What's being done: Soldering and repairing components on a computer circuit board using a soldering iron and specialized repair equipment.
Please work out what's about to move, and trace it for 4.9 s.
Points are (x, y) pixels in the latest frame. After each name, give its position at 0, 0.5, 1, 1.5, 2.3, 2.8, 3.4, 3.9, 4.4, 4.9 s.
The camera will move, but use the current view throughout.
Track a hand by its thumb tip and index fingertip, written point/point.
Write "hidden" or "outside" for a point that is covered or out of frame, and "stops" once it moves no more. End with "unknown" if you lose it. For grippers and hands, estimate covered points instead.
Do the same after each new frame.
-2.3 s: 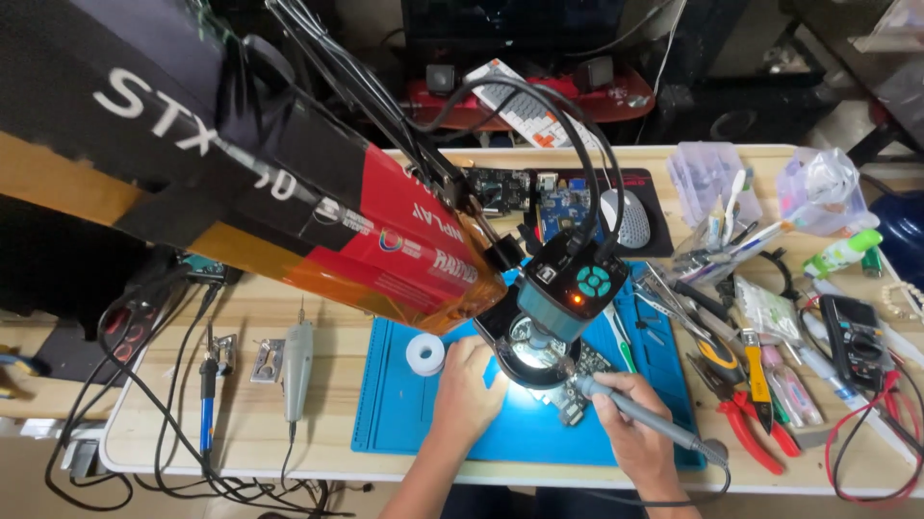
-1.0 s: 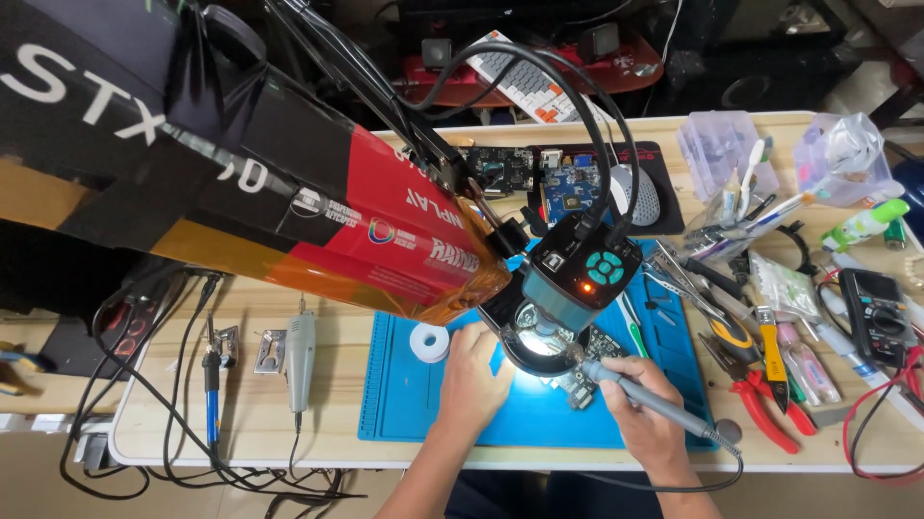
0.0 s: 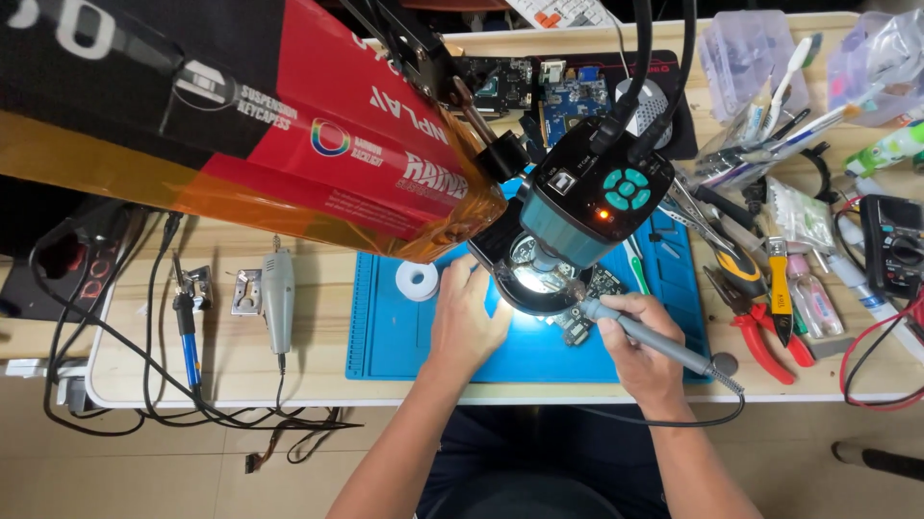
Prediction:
grey soldering iron: (635, 330) (634, 329) (631, 328) (632, 329) (630, 330) (629, 334) (631, 329) (595, 364) (518, 369) (498, 366)
left hand: (499, 297)/(499, 267) (511, 299)/(498, 269) (512, 302)/(499, 271) (513, 303)/(499, 274) (507, 314)/(496, 265) (448, 295)/(415, 251) (439, 277)/(432, 271) (515, 343)/(527, 338) (520, 328)/(539, 341) (502, 328)/(512, 349)
right hand: (608, 312)/(606, 300) (604, 320)/(601, 301) (604, 320)/(601, 300) (602, 322)/(599, 303) (601, 324)/(601, 302) (604, 318)/(602, 305) (610, 315)/(610, 302) (565, 349)/(580, 328) (568, 379)/(560, 353) (798, 328)/(801, 307)

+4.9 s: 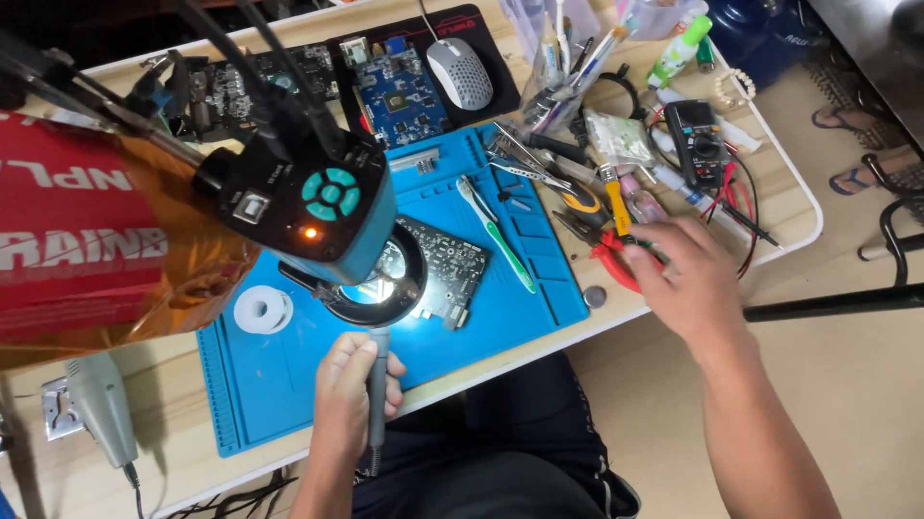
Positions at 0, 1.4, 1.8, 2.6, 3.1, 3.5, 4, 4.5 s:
grey soldering iron: (378, 382) (378, 383) (376, 383) (370, 378) (370, 379) (365, 375) (362, 375) (343, 377)
translucent flux syringe: hidden (680, 112) (511, 304) (467, 317) (464, 317) stops
left hand: (371, 342)/(389, 358) (377, 342)/(386, 346) (374, 343)/(386, 340) (365, 344)/(378, 341) (366, 340)/(378, 344) (361, 338)/(371, 348) (359, 330)/(372, 351) (340, 350)/(355, 345)
right hand: (633, 249)/(632, 228) (658, 140)/(650, 121) (537, 321)/(525, 307) (502, 354)/(477, 312) (495, 330)/(465, 306) (493, 321)/(461, 303) stops

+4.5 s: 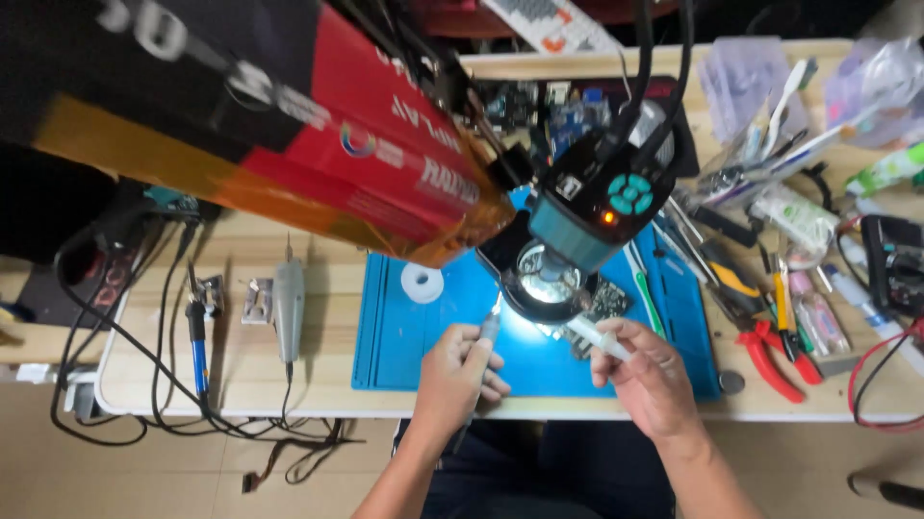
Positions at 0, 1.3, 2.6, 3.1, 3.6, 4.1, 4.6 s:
translucent flux syringe: (602, 340) (587, 344) (588, 344) (589, 344) (585, 344) (586, 344) (623, 313)
right hand: (633, 354)/(600, 331) (619, 358)/(583, 334) (618, 357)/(583, 334) (619, 359)/(585, 334) (617, 358)/(582, 333) (620, 359)/(583, 335) (654, 363)/(639, 326)

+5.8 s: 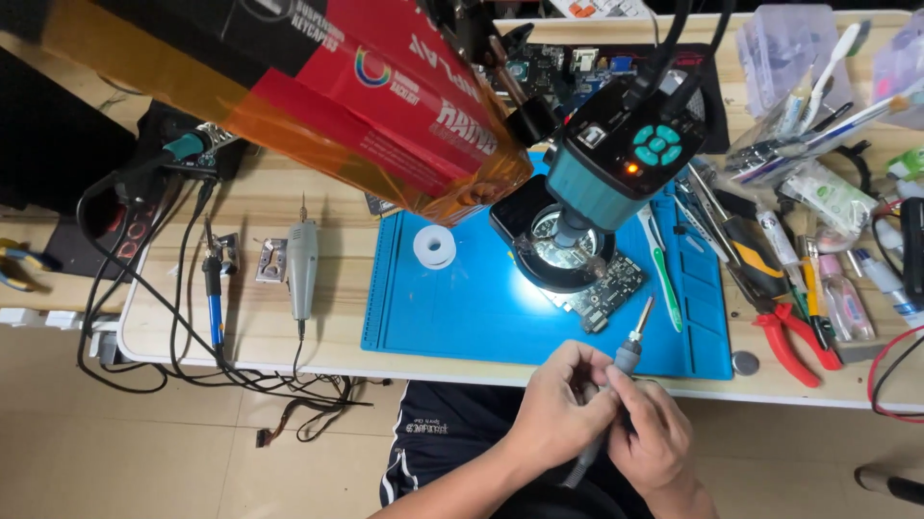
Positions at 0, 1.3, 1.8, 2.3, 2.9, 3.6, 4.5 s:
grey soldering iron: (614, 386) (663, 334) (657, 335) (610, 362) (650, 363) (627, 357) (624, 356)
small white spool: (435, 247) (432, 245) (485, 294) (538, 361) (479, 319) (470, 318) (470, 318)
left hand: (615, 387)/(607, 376) (426, 225)/(432, 206) (502, 284)/(503, 290) (562, 360)/(564, 367) (506, 307)/(504, 319) (497, 302)/(497, 313) (497, 303)/(498, 313)
right hand: (619, 396)/(614, 372) (631, 336)/(651, 314) (636, 356)/(634, 326) (584, 367)/(593, 354) (652, 366)/(646, 342) (619, 361)/(618, 338) (615, 361)/(614, 340)

